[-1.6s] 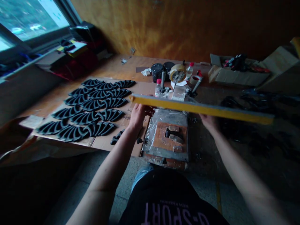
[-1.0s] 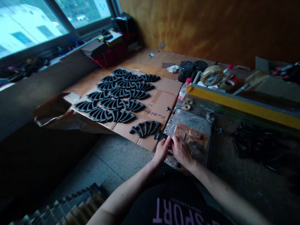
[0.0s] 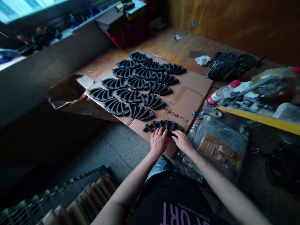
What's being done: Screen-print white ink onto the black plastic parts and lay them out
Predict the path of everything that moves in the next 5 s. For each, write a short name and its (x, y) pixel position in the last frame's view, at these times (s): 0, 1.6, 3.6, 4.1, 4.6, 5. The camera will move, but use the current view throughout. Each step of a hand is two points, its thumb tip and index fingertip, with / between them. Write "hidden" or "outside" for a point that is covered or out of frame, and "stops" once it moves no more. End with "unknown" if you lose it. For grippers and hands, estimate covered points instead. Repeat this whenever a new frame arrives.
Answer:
fan-shaped bunch of black plastic parts: (163, 128) (192, 77) (205, 81) stops
curved black plastic part: hidden (154, 130) (153, 133) (167, 130) (174, 134) (174, 134)
curved black plastic part: hidden hidden hidden (278, 177) outside (249, 175)
left hand: (168, 139)/(167, 131) (193, 90)/(192, 86) (158, 137)/(148, 138) (166, 136)/(162, 133) (171, 133)/(167, 130) (244, 123)/(235, 118)
right hand: (173, 137)/(171, 133) (178, 112)/(181, 105) unknown

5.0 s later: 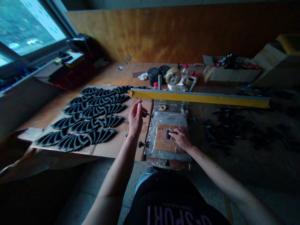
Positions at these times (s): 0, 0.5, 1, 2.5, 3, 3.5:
screen-printing frame with yellow edge: (187, 97) (173, 135) (186, 98) (186, 98) (186, 98) (175, 134)
ink-covered squeegee: (176, 92) (176, 92) (178, 137) hidden hidden (173, 109)
curved black plastic part: (171, 135) hidden hidden hidden (128, 142) (128, 142)
curved black plastic part: hidden hidden hidden (209, 127) (178, 134) hidden
left hand: (140, 105)/(145, 104) (151, 133)/(150, 128) (152, 135)/(151, 132) unknown
right hand: (172, 135)/(168, 134) (186, 115)/(189, 105) (179, 139)/(176, 142) (197, 130)/(198, 133) (181, 133)/(178, 131) (196, 120)/(193, 119)

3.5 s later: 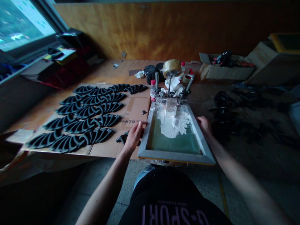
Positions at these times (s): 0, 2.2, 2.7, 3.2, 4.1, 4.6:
screen-printing frame with yellow edge: (173, 131) (184, 95) (184, 95) (174, 131) (170, 131) (178, 119)
ink-covered squeegee: (171, 107) (171, 107) (171, 107) (171, 107) (172, 137) (171, 99)
curved black plastic part: hidden (208, 121) (174, 132) hidden hidden hidden
left hand: (143, 122)/(148, 122) (124, 140)/(126, 144) (129, 119)/(133, 123) (143, 123)/(149, 124) (151, 135)/(149, 131) (135, 107)/(146, 109)
right hand: (194, 117)/(190, 116) (204, 133)/(199, 132) (175, 133)/(173, 130) (190, 121)/(187, 119) (175, 137)/(170, 139) (195, 98)/(195, 97)

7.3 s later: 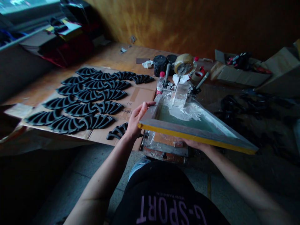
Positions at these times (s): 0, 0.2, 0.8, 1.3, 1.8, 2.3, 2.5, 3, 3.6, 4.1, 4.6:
screen-printing frame with yellow edge: (185, 120) (177, 130) (173, 128) (173, 128) (202, 91) (187, 90) stops
ink-covered squeegee: (180, 95) (180, 95) (179, 134) (174, 118) hidden hidden hidden hidden hidden hidden hidden
curved black plastic part: hidden hidden hidden hidden (175, 129) (146, 131) (113, 139) hidden hidden hidden hidden
fan-shaped bunch of black plastic parts: hidden hidden hidden hidden hidden hidden (123, 132) (128, 127) (128, 126) (130, 126) (125, 119)
left hand: (145, 103)/(155, 105) (149, 121)/(153, 121) (152, 130)/(151, 125) (153, 129)/(151, 124) (147, 84)/(158, 89) (149, 131)/(155, 136) (115, 136)/(119, 140) (118, 130)/(120, 136) (133, 131)/(130, 125) (131, 130)/(130, 125) (129, 123)/(126, 117)
right hand: (179, 135)/(179, 133) (202, 114)/(199, 112) (182, 134)/(177, 137) (174, 123)/(169, 116) (183, 123)/(186, 124) (153, 133)/(154, 135) (135, 132)/(134, 131) (133, 129)/(134, 125) (135, 128)/(135, 126) (135, 129)/(135, 126) (133, 125)/(133, 120)

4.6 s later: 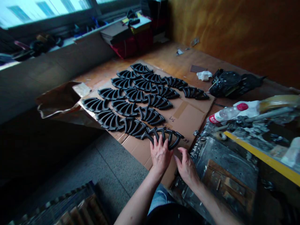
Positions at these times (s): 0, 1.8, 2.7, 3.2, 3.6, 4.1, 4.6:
screen-printing frame with yellow edge: (267, 153) (267, 153) outside (250, 213) (240, 202) (240, 202) outside
ink-covered squeegee: hidden outside outside outside (257, 220) outside outside
fan-shaped bunch of black plastic parts: (163, 136) hidden hidden (216, 123) stops
left hand: (170, 150)/(167, 139) (184, 168)/(177, 158) (290, 182)/(268, 168) (225, 195)/(213, 171) unknown
right hand: (176, 156)/(176, 148) outside (240, 205)/(228, 191) outside (251, 209)/(241, 205) (247, 215)/(242, 208) unknown

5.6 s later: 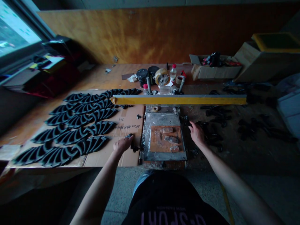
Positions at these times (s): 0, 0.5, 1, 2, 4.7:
screen-printing frame with yellow edge: (176, 100) (169, 127) (165, 135) (172, 115) (166, 135)
ink-covered squeegee: (165, 91) (165, 91) (165, 127) (164, 99) (163, 118)
left hand: (133, 132)/(133, 135) (133, 119)/(143, 121) (146, 138)/(144, 133) (127, 109)/(138, 109) (145, 137)/(140, 129)

